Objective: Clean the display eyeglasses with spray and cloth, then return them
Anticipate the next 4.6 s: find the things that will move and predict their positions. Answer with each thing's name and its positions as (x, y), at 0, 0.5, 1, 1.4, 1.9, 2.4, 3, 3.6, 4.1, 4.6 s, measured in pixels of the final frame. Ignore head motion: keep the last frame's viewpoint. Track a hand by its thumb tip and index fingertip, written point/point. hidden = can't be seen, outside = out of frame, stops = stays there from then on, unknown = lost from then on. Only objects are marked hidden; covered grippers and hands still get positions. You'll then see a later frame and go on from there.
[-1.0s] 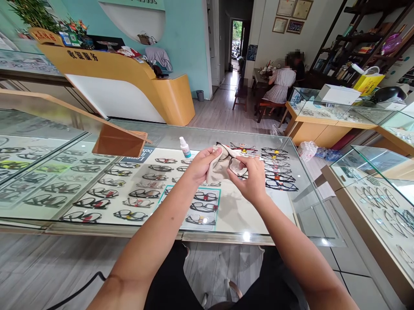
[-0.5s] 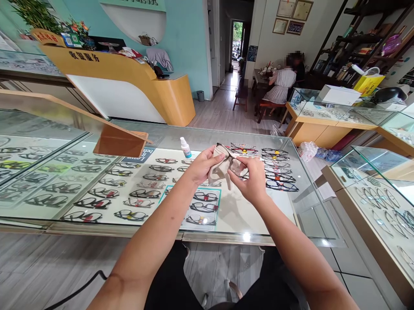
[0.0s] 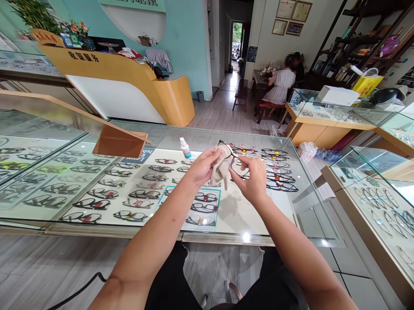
left hand: (224, 149)/(225, 154) (230, 152)/(226, 151) (219, 143)/(220, 152) (228, 157)/(227, 151) (218, 142)/(220, 153) (229, 157)/(227, 154) (228, 157)/(227, 152) (224, 154)/(225, 152) (216, 143)/(220, 151) (227, 155)/(225, 151)

